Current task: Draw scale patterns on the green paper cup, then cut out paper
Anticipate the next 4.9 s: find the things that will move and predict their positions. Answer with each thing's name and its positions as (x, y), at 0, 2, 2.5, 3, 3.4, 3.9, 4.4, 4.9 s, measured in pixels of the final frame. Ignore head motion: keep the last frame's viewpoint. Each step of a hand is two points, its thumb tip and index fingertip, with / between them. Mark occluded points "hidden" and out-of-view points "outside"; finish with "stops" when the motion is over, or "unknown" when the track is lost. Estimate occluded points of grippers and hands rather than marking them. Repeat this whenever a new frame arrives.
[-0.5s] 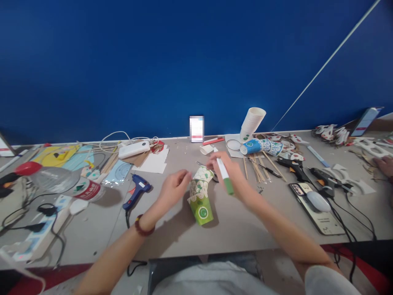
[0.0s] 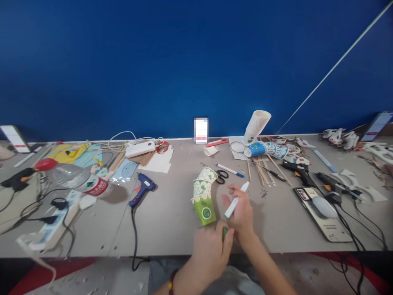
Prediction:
white marker with green cap: (236, 201) (229, 232) (240, 163) (222, 160) (230, 164) stops
white marker with blue cap: (230, 170) (230, 170) (230, 170) (230, 170) (225, 168) (234, 187) (233, 235) (241, 268)
right hand: (226, 194)/(233, 198) (222, 220)/(219, 242) (236, 168)/(236, 165) (229, 165)/(225, 165) (235, 173)/(232, 172) (229, 197)/(234, 196) (221, 238)/(222, 239) (229, 275)/(220, 287)

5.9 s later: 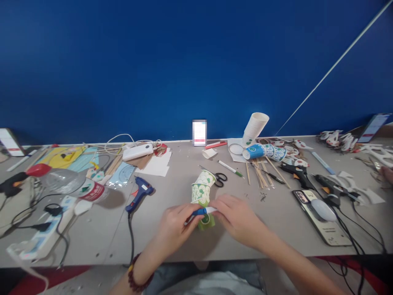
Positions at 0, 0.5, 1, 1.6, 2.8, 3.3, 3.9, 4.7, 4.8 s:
green and white paper cup craft: (201, 194) (201, 194) (201, 194) (205, 200) (205, 204) stops
white marker with blue cap: (209, 211) (210, 213) (212, 231) (224, 201) (226, 177) (219, 178) (215, 179) stops
left hand: (199, 217)/(202, 211) (201, 217)/(204, 211) (203, 233)/(208, 227) (208, 204)/(210, 187) (197, 183)/(195, 174) (200, 186)/(198, 179) stops
right hand: (216, 212)/(209, 209) (218, 213)/(208, 210) (216, 228)/(212, 238) (225, 204)/(220, 205) (218, 179)/(218, 177) (213, 184)/(213, 180) (211, 184)/(209, 181) stops

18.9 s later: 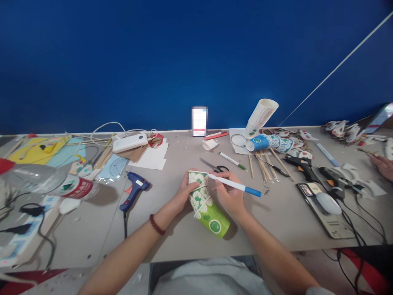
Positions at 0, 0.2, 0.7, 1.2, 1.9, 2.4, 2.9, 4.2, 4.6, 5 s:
green and white paper cup craft: (207, 205) (207, 205) (205, 204) (201, 206) (199, 208) stops
left hand: (200, 182)/(197, 172) (200, 182)/(197, 172) (196, 180)/(198, 172) (194, 177)/(202, 176) (195, 178)/(201, 180) (198, 179)/(202, 176) (199, 179)/(202, 180) (199, 179)/(203, 179) (199, 180)/(203, 176) (199, 180)/(203, 180)

